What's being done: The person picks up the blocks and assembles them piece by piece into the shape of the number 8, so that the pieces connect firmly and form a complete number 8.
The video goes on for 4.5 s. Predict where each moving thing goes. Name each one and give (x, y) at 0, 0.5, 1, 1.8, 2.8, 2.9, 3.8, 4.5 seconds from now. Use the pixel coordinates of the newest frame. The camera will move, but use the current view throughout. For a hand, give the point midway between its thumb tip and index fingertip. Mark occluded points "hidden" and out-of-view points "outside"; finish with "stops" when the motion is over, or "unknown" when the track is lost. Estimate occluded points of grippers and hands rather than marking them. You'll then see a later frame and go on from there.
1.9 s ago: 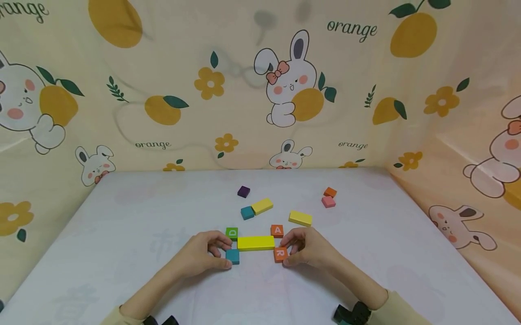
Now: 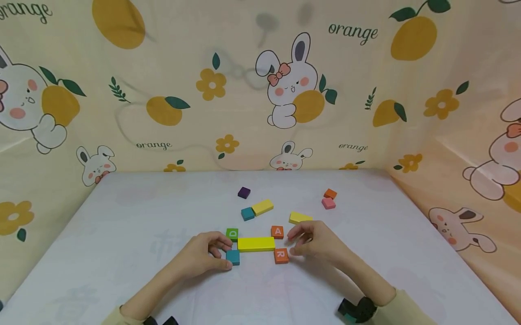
right hand: (294, 245) (300, 234) (302, 233) (321, 216) (338, 198) (339, 197) (333, 202) (333, 204)

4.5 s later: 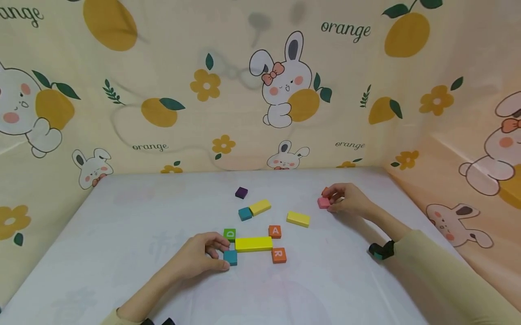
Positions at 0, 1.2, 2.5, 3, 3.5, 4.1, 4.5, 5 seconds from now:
pink square block: (324, 202) (320, 223) (280, 273) (279, 272) stops
right hand: (330, 203) (326, 224) (287, 273) stops

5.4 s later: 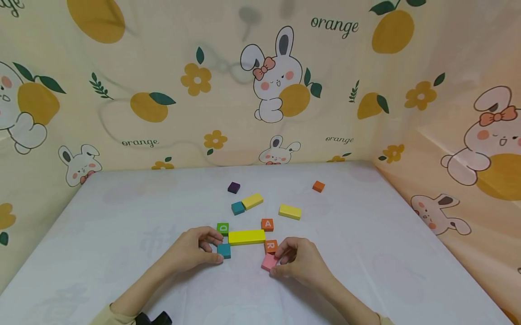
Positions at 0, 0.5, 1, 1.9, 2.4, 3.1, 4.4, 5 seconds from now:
left hand: (229, 248) (229, 248) (229, 248) (229, 248) (229, 247) (228, 245) (237, 201) (244, 204)
right hand: (278, 263) (278, 264) (278, 264) (281, 245) stops

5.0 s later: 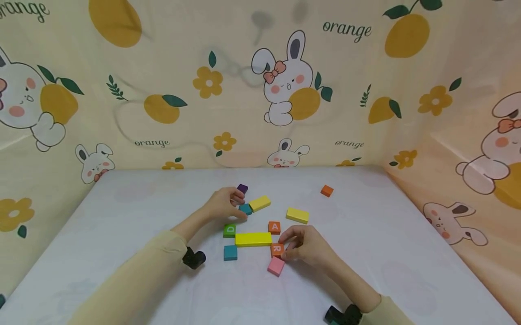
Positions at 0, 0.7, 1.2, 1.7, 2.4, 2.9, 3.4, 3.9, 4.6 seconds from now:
teal square block: (246, 209) (245, 210) (240, 211) (235, 263) (233, 270) stops
left hand: (252, 206) (249, 208) (244, 210) (238, 262) (236, 270) (239, 267) (239, 267) (240, 267) (236, 230)

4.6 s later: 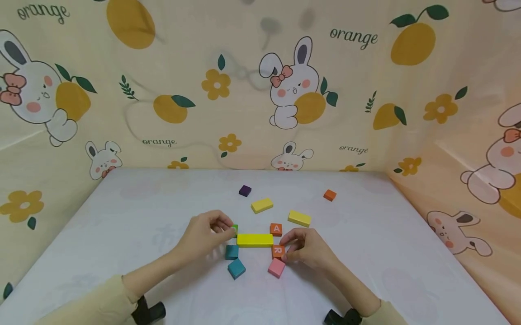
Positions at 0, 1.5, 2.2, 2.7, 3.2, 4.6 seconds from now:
short pale yellow rectangular block: (262, 205) (262, 205) (263, 205) (262, 206) (257, 203) (256, 266)
left hand: (239, 230) (263, 202) (263, 205) (262, 205) (255, 203) (253, 262)

